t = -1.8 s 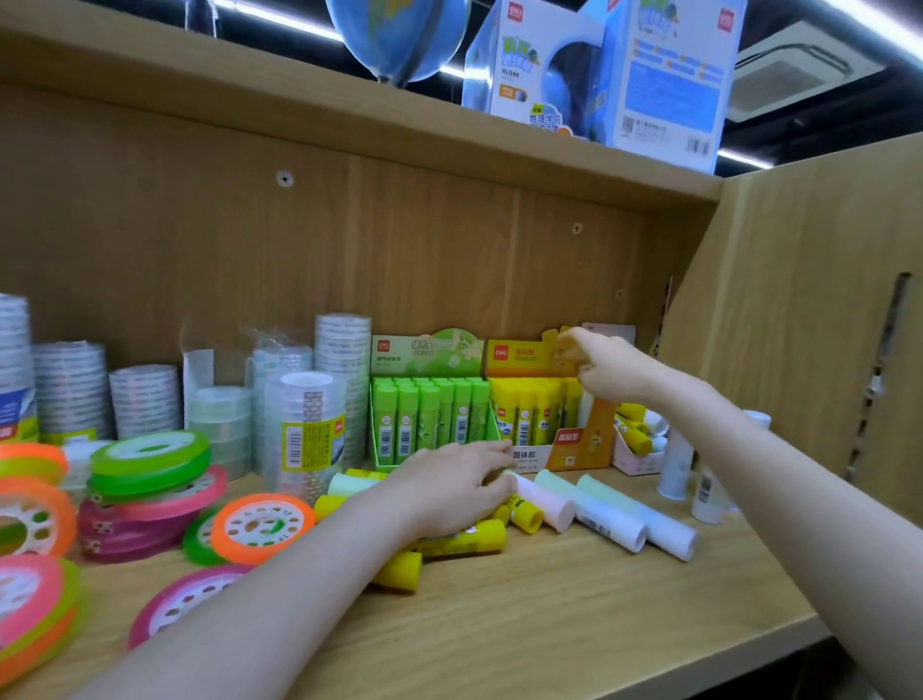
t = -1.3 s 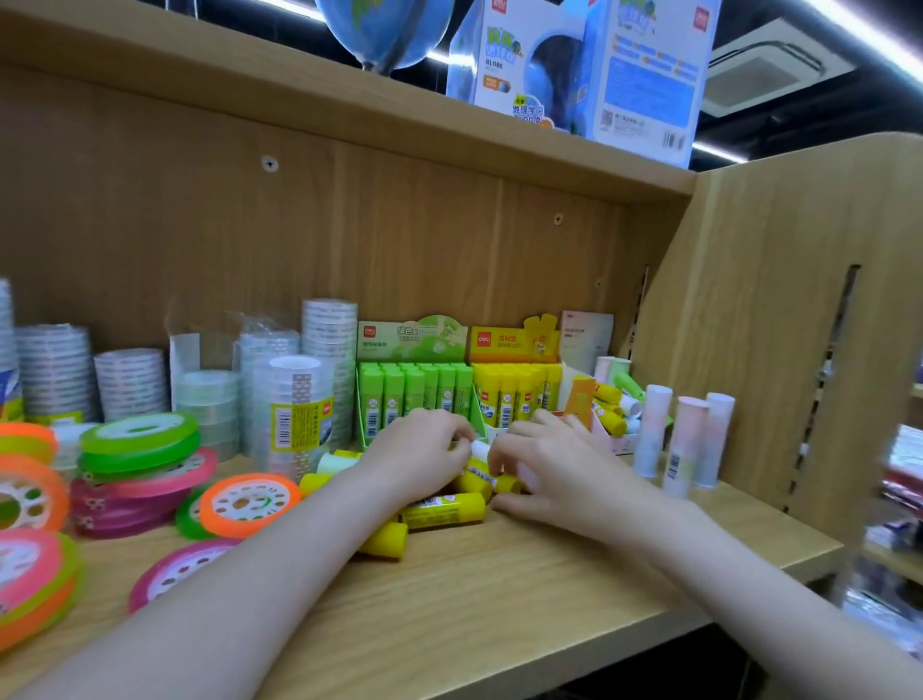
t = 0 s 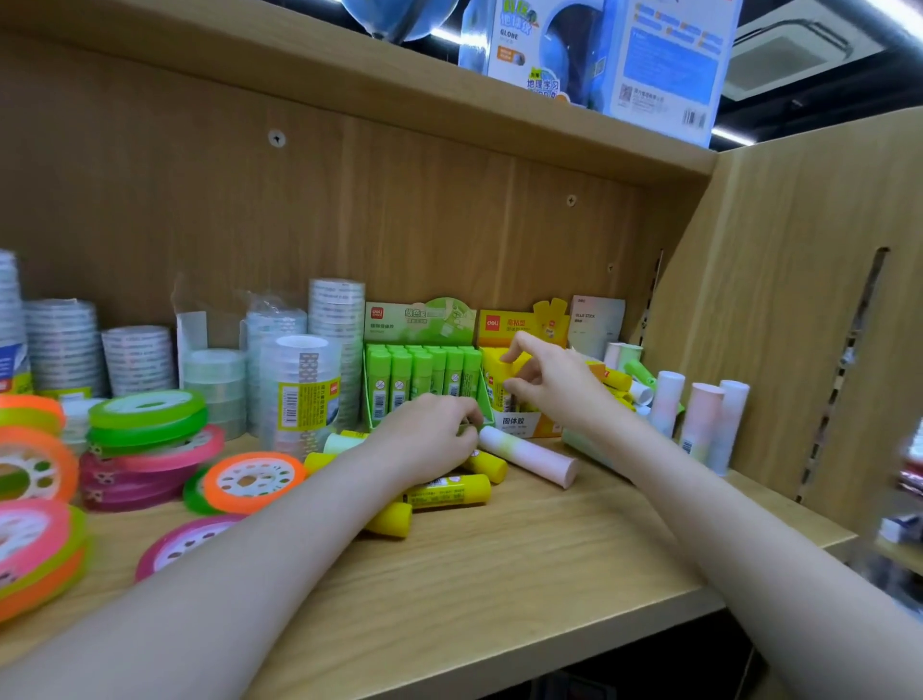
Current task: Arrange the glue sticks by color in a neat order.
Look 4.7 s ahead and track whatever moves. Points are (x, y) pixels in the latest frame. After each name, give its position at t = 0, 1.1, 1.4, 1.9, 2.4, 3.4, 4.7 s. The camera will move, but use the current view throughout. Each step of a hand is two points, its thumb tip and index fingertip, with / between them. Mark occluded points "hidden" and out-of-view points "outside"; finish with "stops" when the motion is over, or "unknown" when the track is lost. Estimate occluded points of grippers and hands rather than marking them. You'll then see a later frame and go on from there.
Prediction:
yellow glue stick: (485, 465) (532, 372) (527, 386) hidden hidden hidden hidden
yellow glue stick: (448, 492) (448, 492) (448, 492) (453, 490) (572, 391) (547, 381) hidden
yellow glue stick: (384, 518) (384, 518) (384, 518) (384, 518) (443, 509) (463, 473) (570, 355)
yellow glue stick: (323, 465) (323, 465) (323, 465) (323, 465) (331, 474) hidden (508, 414)
mint and white glue stick: (346, 446) (346, 446) (346, 446) (346, 446) (346, 446) (346, 446) (510, 439)
left hand: (472, 423)/(486, 418) (460, 401)/(464, 416) (457, 401)/(462, 416) (441, 385)/(448, 390) (485, 513)/(484, 442) (500, 474)/(471, 389) (503, 414)/(499, 376)
right hand: (501, 379)/(506, 364) (529, 345)/(531, 337) (520, 366)/(524, 364) (471, 498)/(459, 477) (589, 368)/(605, 340) (540, 355)/(529, 338) (561, 344)/(567, 339)

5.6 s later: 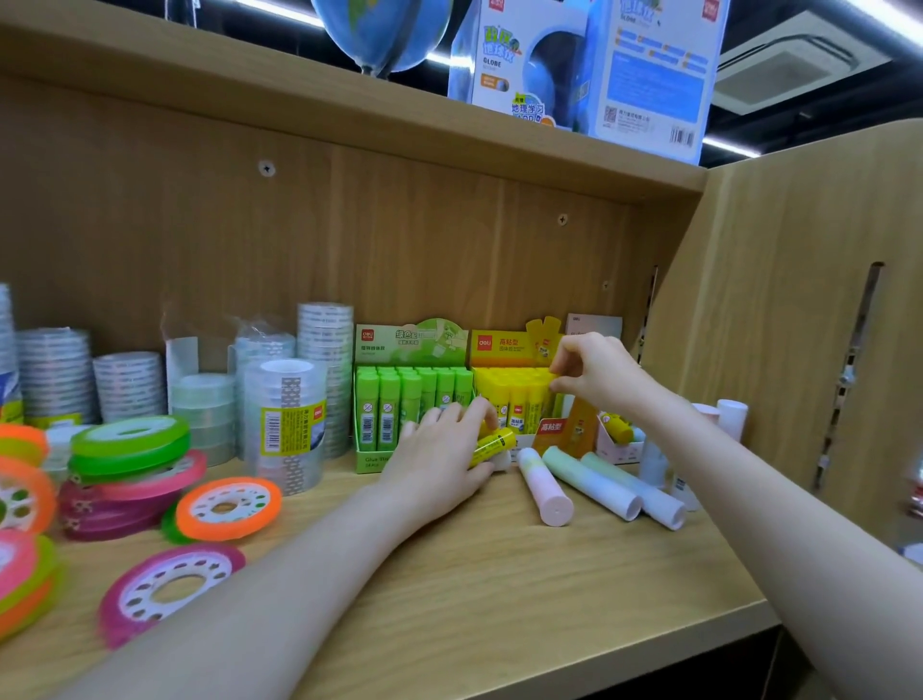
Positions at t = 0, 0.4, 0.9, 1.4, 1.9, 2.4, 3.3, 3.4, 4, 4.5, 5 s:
yellow glue stick: (489, 446) (489, 446) (490, 445) (493, 452) (577, 364) (580, 340) hidden hidden hidden hidden hidden
yellow glue stick: hidden hidden hidden (487, 432) (485, 437) (484, 436) (488, 438) (494, 440) (597, 335) (571, 360) (555, 390)
left hand: (498, 451)/(496, 414) (501, 453)/(496, 415) (499, 451)/(495, 415) (488, 466)/(488, 419) (492, 450)/(490, 414) (492, 449)/(490, 411) (491, 460)/(491, 412) (492, 461)/(494, 412) (491, 455)/(514, 387) stops
right hand: (545, 382)/(553, 373) (543, 383)/(550, 375) (544, 384)/(549, 383) (510, 437)/(502, 424) (599, 337)/(602, 340) (561, 352)/(587, 307) (528, 402)/(517, 387) (508, 436)/(496, 417) (615, 311)/(615, 301) (573, 336)/(577, 331) (569, 365)/(550, 373)

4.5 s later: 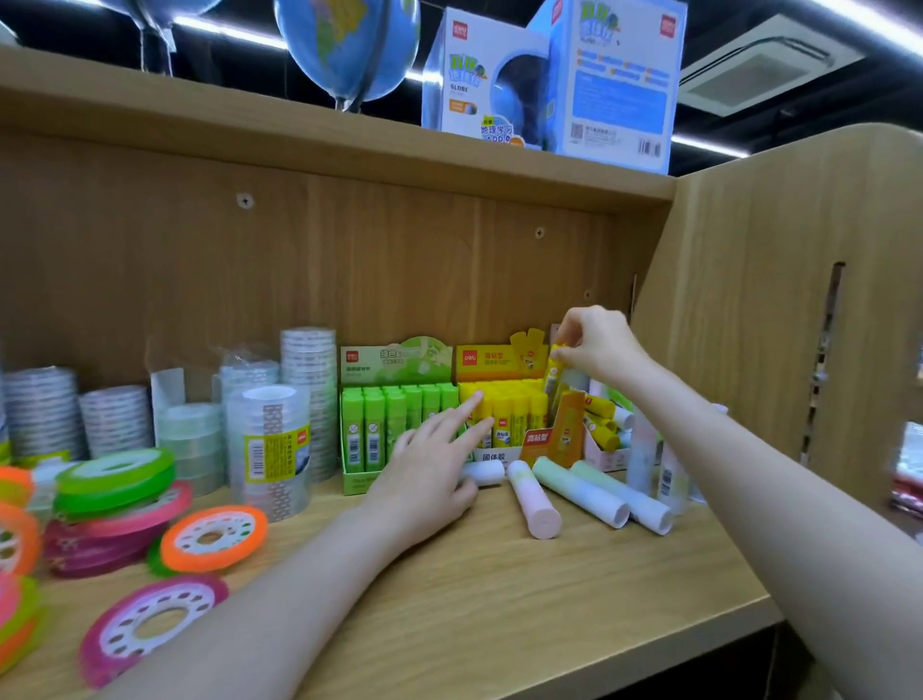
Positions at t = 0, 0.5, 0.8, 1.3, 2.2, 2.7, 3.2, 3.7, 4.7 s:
yellow glue stick: (554, 371) (541, 401) hidden hidden hidden hidden hidden hidden hidden
yellow glue stick: (601, 407) (601, 407) (601, 407) (587, 328) (550, 399) hidden hidden hidden hidden
yellow glue stick: hidden hidden hidden (597, 418) (597, 418) (597, 418) (598, 417) (598, 417) (564, 373)
right hand: (554, 347)/(558, 342) (554, 376)/(535, 385) (592, 386)/(596, 380) (601, 309)/(603, 302) (542, 384)/(545, 381) (578, 370)/(551, 379) (582, 425)/(584, 406) (607, 401)/(578, 407) (559, 355)/(569, 336)

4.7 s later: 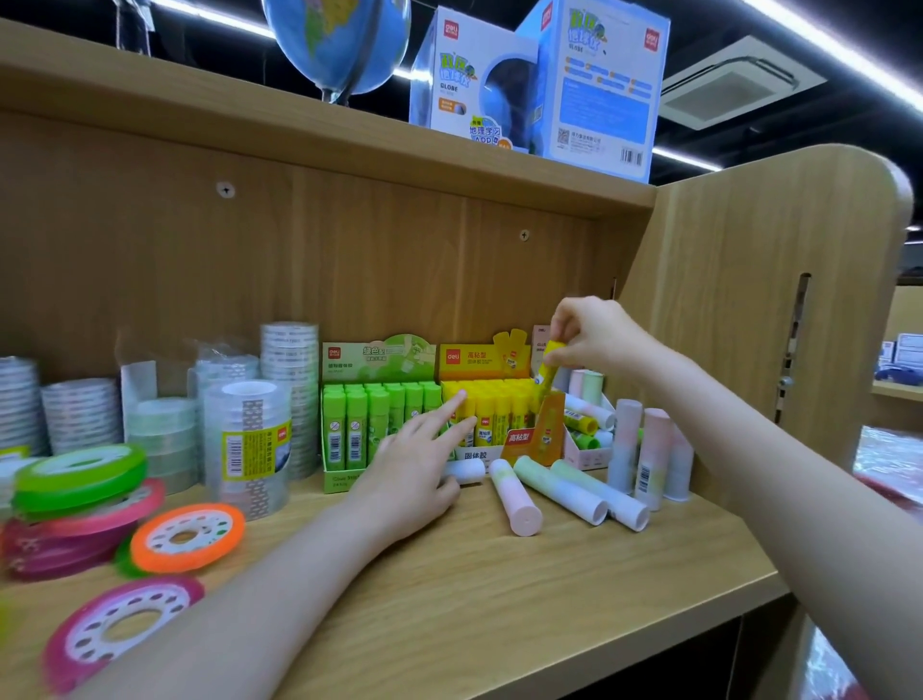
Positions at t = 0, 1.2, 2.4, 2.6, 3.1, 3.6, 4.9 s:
yellow glue stick: (547, 374) (535, 397) hidden hidden hidden hidden hidden
yellow glue stick: (580, 423) (580, 423) (567, 321) (569, 325) (539, 371) (535, 403) hidden
right hand: (542, 356)/(553, 337) (550, 363)/(538, 346) (571, 325)/(569, 313) (562, 339)/(575, 295) (529, 372)/(534, 348) (529, 382)/(537, 382) (579, 415)/(592, 404)

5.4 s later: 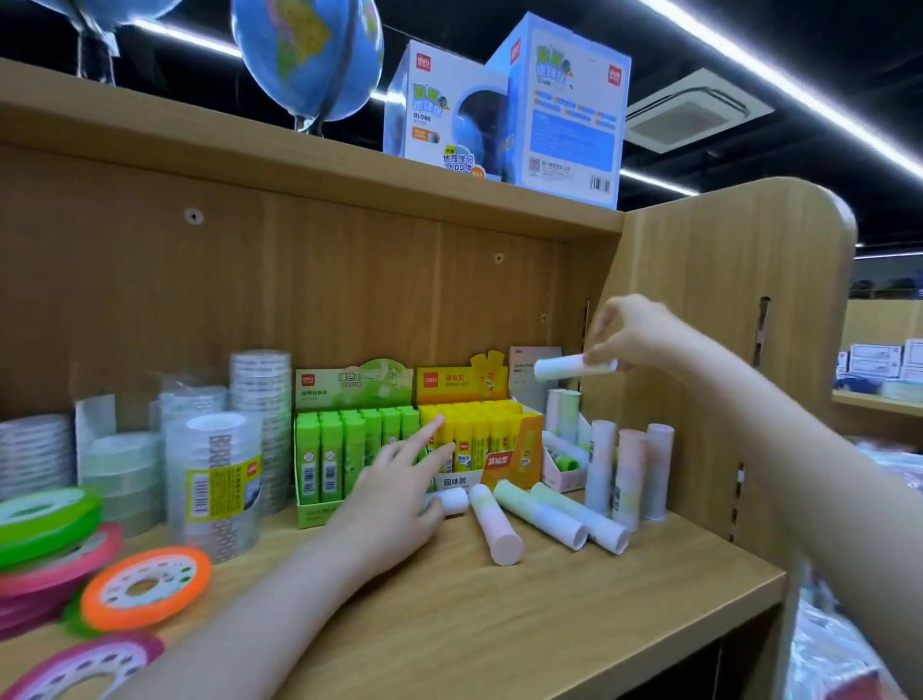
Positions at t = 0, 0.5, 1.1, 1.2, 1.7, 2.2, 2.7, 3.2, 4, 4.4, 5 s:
white pastel glue stick: (574, 367) (512, 524) stops
green glue stick: (565, 462) hidden hidden hidden (555, 405) (515, 360) (407, 370) (379, 443) hidden hidden hidden
pink and green pastel glue stick: (495, 524) (483, 534) (476, 530) stops
mint and white glue stick: (446, 502) (371, 514) (403, 508) stops
lilac pastel glue stick: (600, 466) (597, 468) (594, 470) (591, 469) (599, 493) stops
left hand: (445, 489)/(459, 429) (491, 503)/(509, 471) (481, 490)/(494, 476) (479, 492)/(496, 475) (475, 492)/(494, 474) (431, 463)/(437, 428) (335, 477)/(351, 439) (344, 456)/(363, 395) (480, 434)/(482, 384) (485, 459)/(483, 407) (483, 459)/(484, 409)
right hand: (584, 360)/(591, 340) (526, 475)/(543, 472) (552, 455)/(563, 443) (555, 456)/(558, 443) (547, 378)/(554, 372) (516, 390)/(524, 349) (403, 395)/(406, 337) (379, 457)/(367, 408) (548, 414)/(542, 408) (551, 449)/(561, 426) (557, 450)/(568, 430)

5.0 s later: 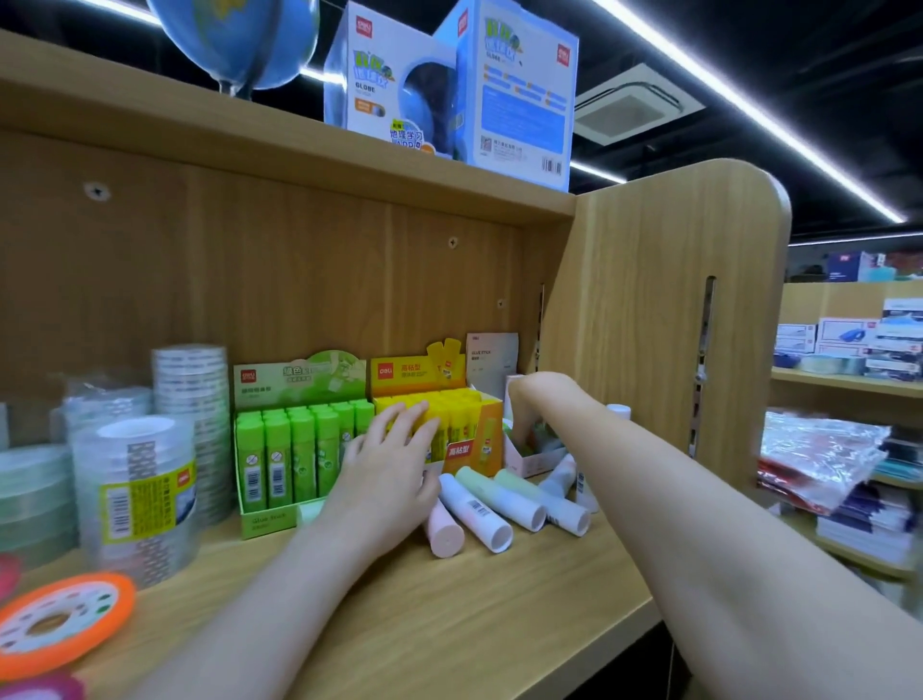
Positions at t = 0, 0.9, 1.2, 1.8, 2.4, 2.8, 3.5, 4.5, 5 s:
green glue stick: (531, 439) (379, 378) (352, 440) hidden hidden hidden hidden hidden hidden
white pastel glue stick: (534, 438) (534, 438) (534, 438) (534, 438) (534, 438) (515, 408) (517, 381) (516, 404) (516, 404)
pink pastel glue stick: (592, 463) (592, 463) (592, 463) (592, 463) (592, 463) (592, 463) (592, 463) (592, 463) (573, 420)
left hand: (444, 449)/(443, 399) (302, 430)/(307, 374) (295, 475)/(308, 419) (409, 411)/(408, 364) (492, 424)/(499, 384) (479, 446)/(485, 421) (478, 436)/(486, 404) (483, 437)/(494, 392) (485, 436)/(494, 393)
right hand: (518, 436)/(528, 415) (380, 346)/(387, 334) (347, 409)/(355, 395) (521, 379)/(520, 370) (536, 435)/(535, 414) (517, 431)/(505, 398) (511, 379)/(500, 374) (519, 362)/(498, 360) (568, 400)/(553, 390)

